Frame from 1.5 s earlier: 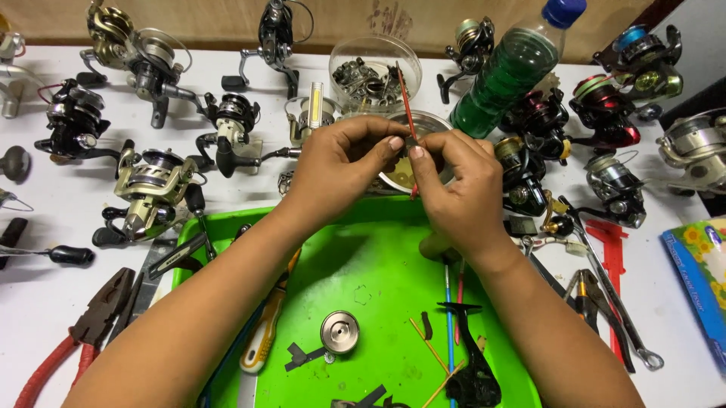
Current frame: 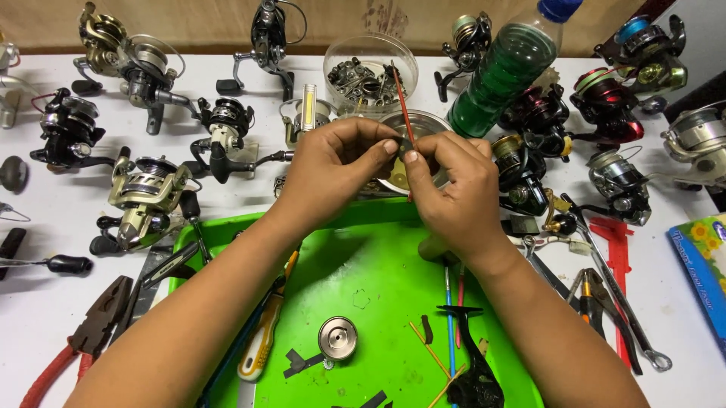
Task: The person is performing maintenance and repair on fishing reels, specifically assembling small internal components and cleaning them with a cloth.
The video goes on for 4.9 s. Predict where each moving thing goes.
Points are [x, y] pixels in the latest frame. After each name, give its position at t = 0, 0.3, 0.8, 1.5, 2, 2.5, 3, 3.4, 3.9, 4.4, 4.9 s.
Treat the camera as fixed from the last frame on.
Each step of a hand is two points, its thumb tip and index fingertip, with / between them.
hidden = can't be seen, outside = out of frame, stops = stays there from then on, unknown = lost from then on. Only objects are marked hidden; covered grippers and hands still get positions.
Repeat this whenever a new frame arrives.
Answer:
left hand: [390, 146]/[395, 135] [392, 148]/[398, 145] [398, 152]/[406, 154] [395, 149]/[403, 153] [399, 149]/[406, 153] [401, 150]/[409, 146] [395, 145]/[402, 151] [396, 148]/[404, 148] [390, 138]/[397, 133] [391, 140]/[399, 139] [390, 140]/[400, 140]

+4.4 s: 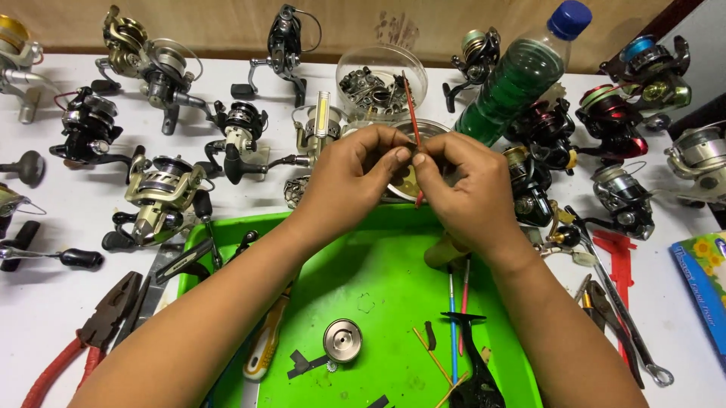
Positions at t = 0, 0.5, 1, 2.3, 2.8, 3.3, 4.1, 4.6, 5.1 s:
left hand: [403, 148]/[410, 147] [401, 148]/[411, 148] [402, 143]/[406, 148] [403, 144]/[405, 143] [399, 147]/[403, 153] [403, 141]/[405, 155] [406, 150]/[405, 152] [403, 148]/[405, 139] [396, 144]/[397, 135]
right hand: [421, 154]/[414, 166] [423, 155]/[415, 163] [419, 156]/[412, 168] [426, 145]/[415, 155] [409, 154]/[406, 166] [409, 163]/[406, 173] [408, 162]/[404, 175] [426, 148]/[415, 160] [431, 146]/[421, 156]

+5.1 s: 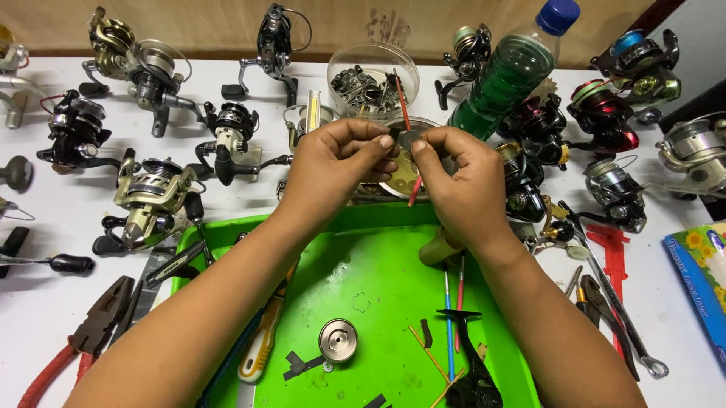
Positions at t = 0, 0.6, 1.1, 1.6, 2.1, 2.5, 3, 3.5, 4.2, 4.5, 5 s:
small dark sandpaper piece: [408, 139] [403, 149] [405, 152] [402, 152] [402, 151] [403, 142] [401, 142] [400, 154] [404, 150] stops
left hand: [387, 141]/[388, 132] [391, 148]/[396, 142] [397, 151]/[400, 147] [394, 145]/[400, 149] [394, 143]/[400, 145] [391, 140]/[397, 138] [392, 144]/[399, 147] [393, 145]/[398, 150] [396, 148]/[401, 146] [400, 148]/[406, 144] [398, 149]/[402, 138]
right hand: [422, 143]/[412, 154] [412, 148]/[404, 161] [412, 155]/[404, 166] [405, 161]/[404, 170] [405, 159]/[402, 169] [414, 150]/[404, 152] [402, 162]/[395, 174] [400, 166]/[401, 181] [405, 161]/[406, 187] [410, 154]/[408, 183] [411, 155]/[403, 175]

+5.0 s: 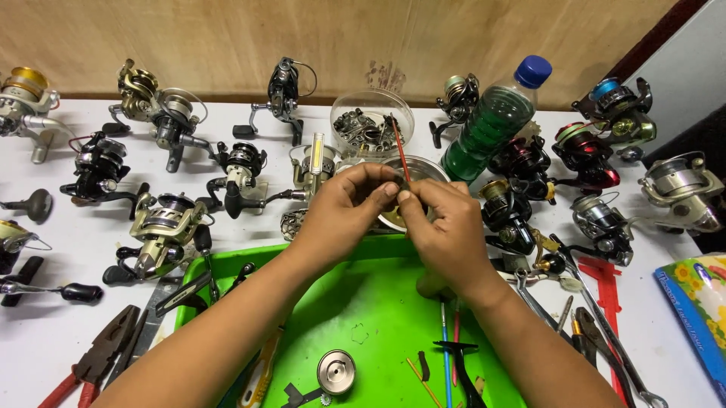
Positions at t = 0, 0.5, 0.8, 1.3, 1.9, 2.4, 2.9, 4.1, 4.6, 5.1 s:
small dark sandpaper piece: [400, 187] [397, 189] [398, 188] [399, 189] [388, 168] [389, 167] [400, 183] [398, 194] stops
left hand: [395, 187]/[399, 177] [391, 185]/[396, 182] [390, 187]/[394, 182] [390, 182]/[395, 186] [385, 176]/[391, 177] [386, 172]/[385, 168] [397, 188]/[394, 182] [391, 188]/[397, 192] stops
right hand: [406, 193]/[399, 211] [398, 197]/[396, 215] [401, 196]/[394, 211] [401, 195]/[396, 216] [414, 184]/[412, 176] [414, 184]/[419, 170] [406, 188]/[408, 169] [400, 199]/[397, 213] stops

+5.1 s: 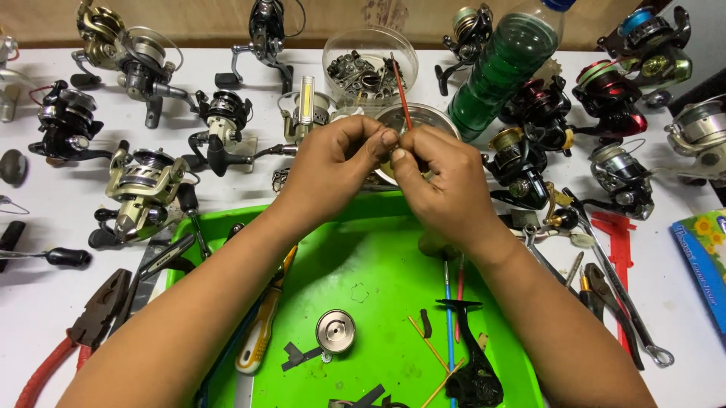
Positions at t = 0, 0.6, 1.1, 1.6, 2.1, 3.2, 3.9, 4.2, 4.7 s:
left hand: [390, 132]/[393, 144] [392, 136]/[393, 134] [390, 135]/[391, 123] [384, 154]/[388, 134] [389, 145]/[394, 132] [389, 142]/[399, 140] [382, 135]/[394, 134] [386, 136]/[399, 137] [389, 134]/[397, 139]

